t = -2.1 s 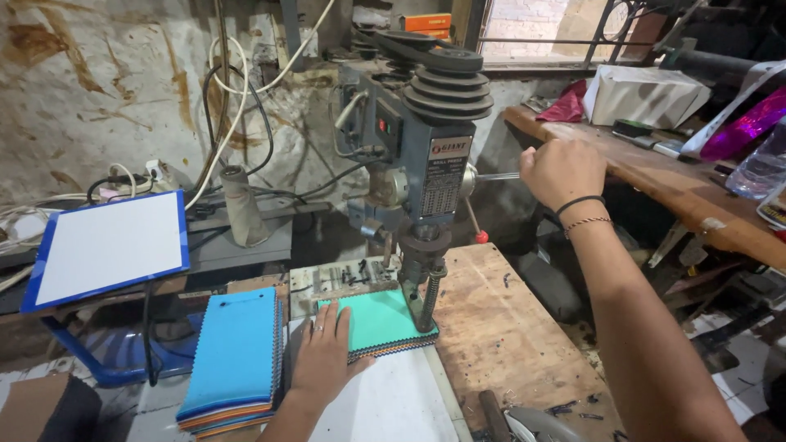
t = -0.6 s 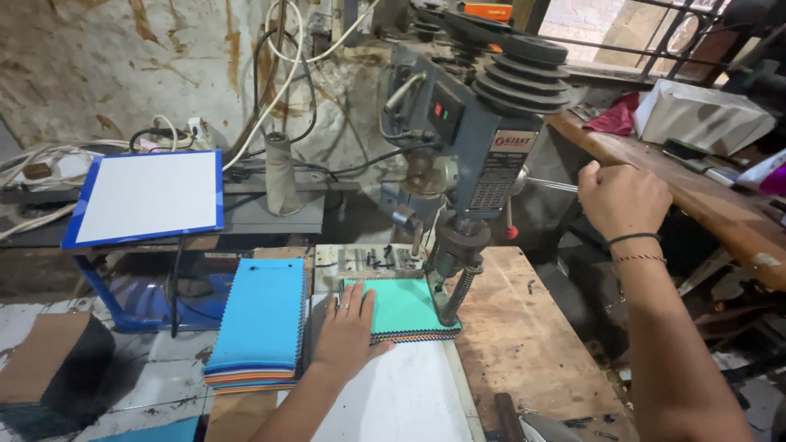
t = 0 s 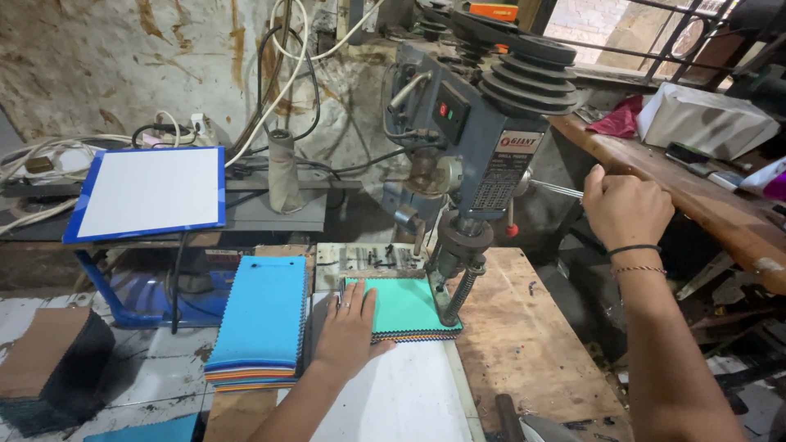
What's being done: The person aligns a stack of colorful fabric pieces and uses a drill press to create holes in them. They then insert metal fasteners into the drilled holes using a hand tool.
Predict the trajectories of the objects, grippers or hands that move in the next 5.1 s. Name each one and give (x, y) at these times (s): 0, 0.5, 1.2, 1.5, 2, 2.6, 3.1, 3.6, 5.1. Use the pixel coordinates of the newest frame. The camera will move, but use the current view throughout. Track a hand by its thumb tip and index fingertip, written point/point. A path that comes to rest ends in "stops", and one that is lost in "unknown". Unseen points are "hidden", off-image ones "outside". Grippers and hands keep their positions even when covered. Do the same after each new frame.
drill press feed lever with red knobs: (562, 190) (563, 192) (565, 196) (565, 198) (552, 196) (560, 207) (560, 211) (560, 214) (551, 218)
right hand: (600, 170)/(603, 209) (603, 171)/(606, 215) (605, 175)/(608, 216) (606, 178)/(608, 221) (564, 189)/(598, 236) (553, 210)/(599, 242) (554, 213)/(590, 250) (554, 214)/(576, 248) (552, 230)/(571, 255)

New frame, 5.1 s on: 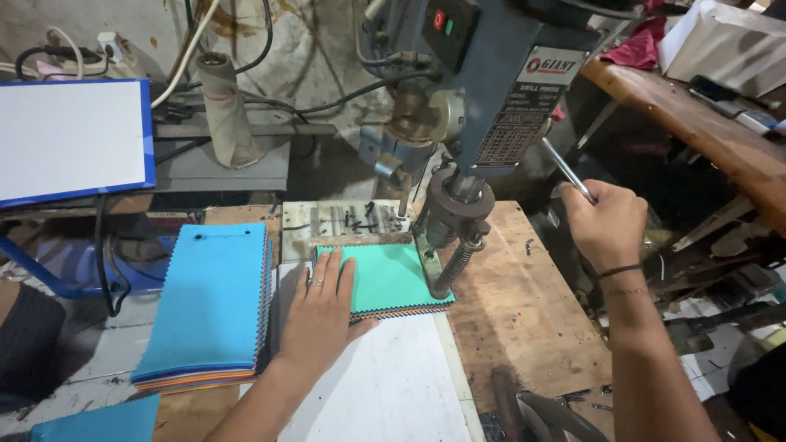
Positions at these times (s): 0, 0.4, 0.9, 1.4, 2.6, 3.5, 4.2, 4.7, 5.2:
drill press feed lever with red knobs: (569, 172) (565, 171) (562, 171) (559, 171) (554, 174) (549, 174) stops
right hand: (567, 187)/(590, 219) (554, 189)/(578, 223) (545, 183)/(544, 205) (546, 184)/(548, 200) (544, 183)/(537, 204) (535, 188)/(527, 209) stops

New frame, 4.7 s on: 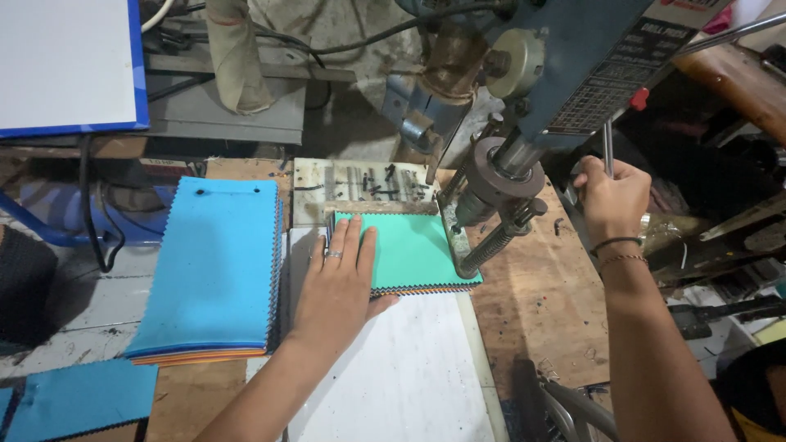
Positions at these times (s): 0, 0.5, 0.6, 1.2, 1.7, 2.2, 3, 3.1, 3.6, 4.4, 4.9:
drill press feed lever with red knobs: (608, 147) (606, 148) (606, 149) (602, 150) (601, 150) (598, 153) (590, 150) (590, 151) (692, 94) (628, 161) (628, 161)
left hand: (398, 301)/(371, 229) (398, 301)/(371, 229) (398, 300)/(371, 228) (398, 299)/(371, 228) (399, 300)/(371, 228) (399, 299)/(371, 227) (399, 297)/(372, 226) (398, 298)/(372, 227) (394, 296)/(370, 226) (374, 251)/(344, 215) (366, 252)/(334, 211)
right hand: (586, 163)/(576, 187) (585, 162)/(575, 185) (586, 163)/(575, 185) (583, 160)/(571, 180) (582, 155)/(571, 178) (583, 150)/(585, 178) (580, 142)/(590, 168) (578, 146)/(590, 172) (739, 100)/(764, 96) (666, 141)/(661, 117) (479, 260)/(473, 251)

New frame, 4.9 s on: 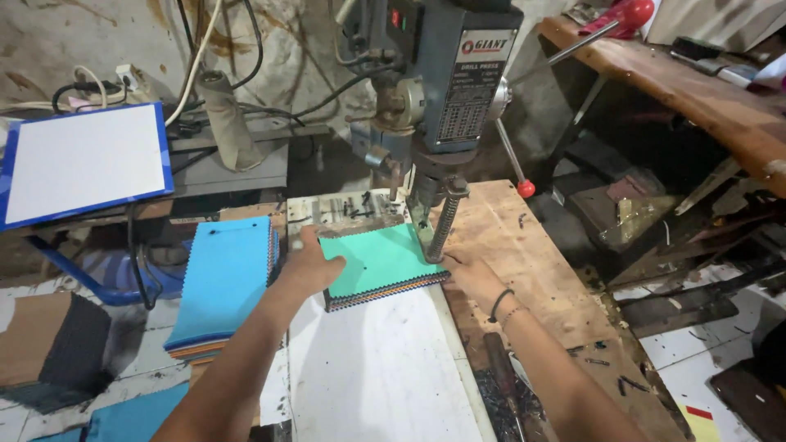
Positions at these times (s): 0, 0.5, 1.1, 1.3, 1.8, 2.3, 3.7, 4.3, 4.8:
stack of fabric swatches with green and blue faces: (381, 264) (395, 341) (401, 400) (402, 407) (406, 400) (403, 399) (418, 390) (416, 410) (379, 354)
brown-handled screwdriver: (505, 381) (505, 381) (516, 411) (512, 406) (532, 312) (486, 334) hidden hidden (494, 409)
metal binder clip: hidden (339, 405) outside outside outside outside outside outside (299, 439)
left hand: (342, 260)/(315, 233) (362, 368)/(347, 334) (423, 342)/(388, 325) (433, 349)/(397, 333) (426, 323)/(407, 327) (424, 329)/(416, 327) (416, 328)/(416, 324) (390, 408)/(384, 382) outside/(311, 391)
right hand: (437, 254)/(438, 250) (448, 298)/(441, 299) (487, 356)/(490, 329) (491, 358)/(491, 327) (541, 315)/(554, 265) (498, 345)/(517, 311) (413, 341)/(402, 328) (429, 356)/(417, 343) (443, 322)/(426, 286)

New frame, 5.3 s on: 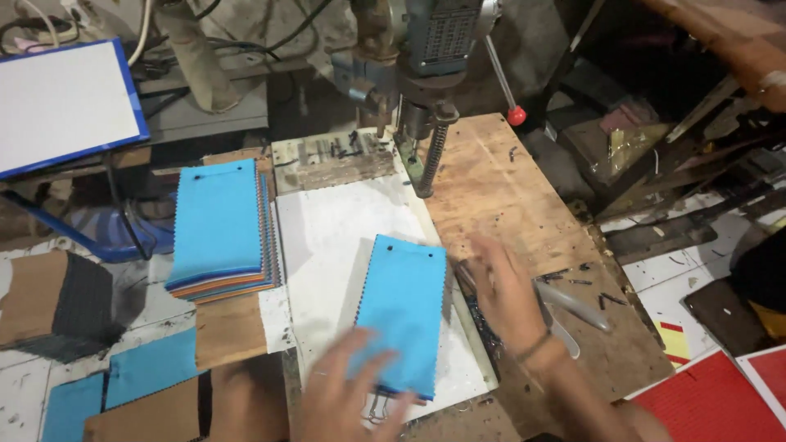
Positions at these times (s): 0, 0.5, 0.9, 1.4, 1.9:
stack of fabric swatches with green and blue faces: (400, 314) (391, 314) (391, 320) (393, 327) (392, 329)
metal binder clip: (381, 405) (400, 410) (406, 413) (415, 413) (506, 394)
left hand: (412, 393)/(389, 353) (379, 425)/(378, 374) (372, 421)/(374, 388) (380, 425)/(378, 400) (354, 407)/(342, 376)
right hand: (469, 266)/(466, 240) (426, 339)/(431, 295) (446, 416)/(435, 427) (412, 419)/outside (501, 395)/(505, 359)

